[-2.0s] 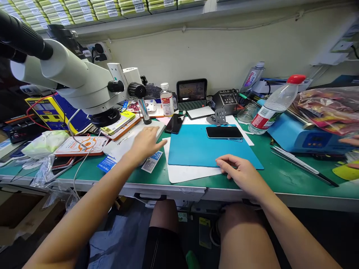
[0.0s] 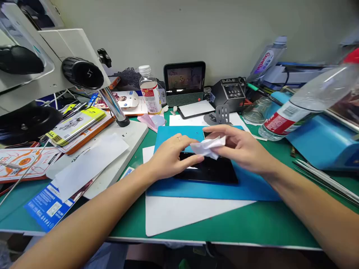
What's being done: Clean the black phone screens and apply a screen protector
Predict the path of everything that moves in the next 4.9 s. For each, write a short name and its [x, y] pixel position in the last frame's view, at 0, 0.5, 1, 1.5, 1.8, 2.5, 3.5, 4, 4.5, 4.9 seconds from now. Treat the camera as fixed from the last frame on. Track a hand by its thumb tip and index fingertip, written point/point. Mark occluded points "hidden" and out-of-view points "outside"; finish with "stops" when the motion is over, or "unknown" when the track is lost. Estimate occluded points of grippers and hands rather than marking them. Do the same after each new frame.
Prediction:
white cleaning cloth: [209, 146] [203, 146] [212, 150] [239, 128] [243, 127] [243, 131] [239, 124] [239, 126] [229, 146] [223, 176]
left hand: [202, 158]/[201, 149] [193, 152]/[193, 155] [188, 144]/[187, 143] [171, 137]/[177, 137] [182, 152]/[181, 145] [188, 183]/[190, 148] [190, 188]/[186, 155] [190, 182]/[191, 157] stops
right hand: [210, 147]/[202, 131] [211, 153]/[201, 132] [223, 142]/[219, 142] [240, 127]/[236, 119] [245, 119]/[244, 117] [245, 120]/[239, 122] [245, 116]/[237, 125] [245, 118]/[236, 124] [240, 151]/[223, 143] [221, 213]/[212, 175]

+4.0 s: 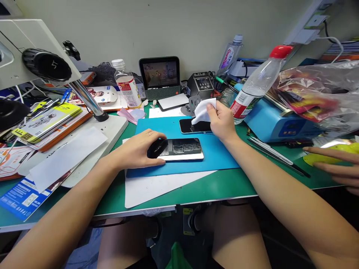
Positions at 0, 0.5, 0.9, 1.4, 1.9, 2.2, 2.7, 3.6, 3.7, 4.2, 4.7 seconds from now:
white cleaning cloth: [204, 111] [196, 127] [191, 152] [190, 149] [181, 149] [151, 150] [155, 147] [151, 146] [156, 151] [152, 152] [151, 155]
left hand: [165, 160]/[166, 141] [164, 160]/[167, 141] [164, 160]/[167, 140] [164, 162]/[168, 136] [143, 134]/[154, 128] [140, 130]/[150, 128] [142, 130]/[151, 130] [139, 125]/[147, 127] stops
right hand: [206, 103]/[203, 109] [203, 130]/[192, 126] [189, 180]/[183, 153] [169, 179]/[184, 148] [153, 175]/[174, 145] [128, 183]/[148, 146] [131, 174]/[155, 141] [139, 178]/[151, 144] [146, 180]/[154, 147] [144, 185]/[149, 150] [138, 186]/[151, 150]

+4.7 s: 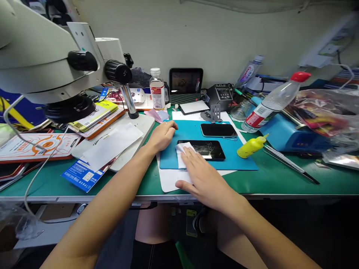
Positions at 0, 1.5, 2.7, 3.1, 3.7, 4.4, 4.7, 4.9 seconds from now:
white cleaning cloth: [184, 153] [254, 184] [255, 160] [253, 161] [251, 160] [252, 161] [249, 161] [247, 160]
left hand: [173, 128]/[178, 131] [199, 153]/[199, 135] [195, 163]/[195, 139] [207, 159]/[211, 140] [207, 159]/[210, 139] [189, 162]/[188, 137] stops
right hand: [176, 177]/[182, 149] [256, 183]/[251, 178] [271, 148]/[252, 152] [268, 150]/[254, 157] [265, 150]/[252, 157] [262, 147]/[251, 155] [261, 147]/[251, 154] [259, 148]/[250, 153]

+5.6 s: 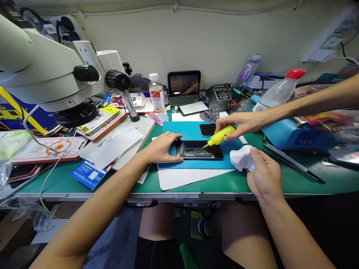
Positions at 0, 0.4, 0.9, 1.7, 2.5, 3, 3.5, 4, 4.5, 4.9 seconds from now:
white cleaning cloth: [242, 158] [243, 159] [244, 158] [244, 156] [243, 155] [215, 141] [211, 152] [213, 155] stops
right hand: [251, 146]/[245, 152] [253, 146]/[247, 152] [254, 146]/[248, 151] [248, 148]/[248, 147] [247, 147]/[243, 145] [214, 144]/[207, 141] [207, 162]/[206, 147] [203, 169]/[208, 149] stops

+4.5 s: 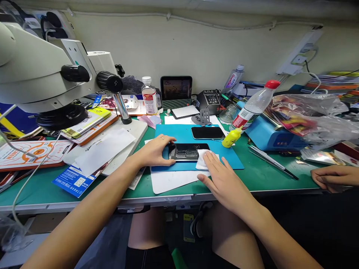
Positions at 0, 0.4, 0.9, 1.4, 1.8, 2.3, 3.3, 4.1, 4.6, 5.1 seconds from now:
white cleaning cloth: [205, 159] [204, 157] [202, 153] [194, 150] [192, 149] [190, 151] [187, 155] [180, 146] [172, 147] [170, 148]
left hand: [175, 161]/[177, 142] [174, 161]/[177, 142] [174, 161]/[177, 142] [175, 161]/[176, 142] [175, 161]/[177, 142] [175, 161]/[177, 142] [167, 146]/[173, 141] [161, 139]/[166, 137] stops
right hand: [196, 173]/[201, 154] [195, 171]/[201, 152] [192, 168]/[200, 149] [184, 163]/[192, 146] [181, 160]/[190, 143] [179, 164]/[188, 146] [174, 173]/[183, 151] [167, 161]/[178, 142] [157, 164]/[170, 143] [154, 163]/[167, 143]

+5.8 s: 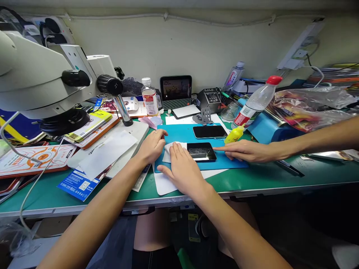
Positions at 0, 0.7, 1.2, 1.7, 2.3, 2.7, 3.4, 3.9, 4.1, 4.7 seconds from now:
white cleaning cloth: [171, 151] [171, 158] [174, 159] [198, 159] [210, 159] [212, 159] [212, 157] [212, 155] [211, 151] [207, 153]
left hand: [163, 139]/[168, 137] [163, 139]/[168, 137] [163, 140]/[168, 137] [164, 140]/[169, 138] [166, 140]/[170, 139] [181, 162]/[178, 143] stops
right hand: [157, 170]/[170, 148] [153, 181]/[168, 155] [160, 179]/[174, 154] [184, 173]/[195, 152] [200, 174]/[208, 154] [203, 174]/[209, 154] [204, 174]/[209, 152] [203, 173]/[209, 151] [201, 167]/[208, 147] [198, 168]/[205, 148]

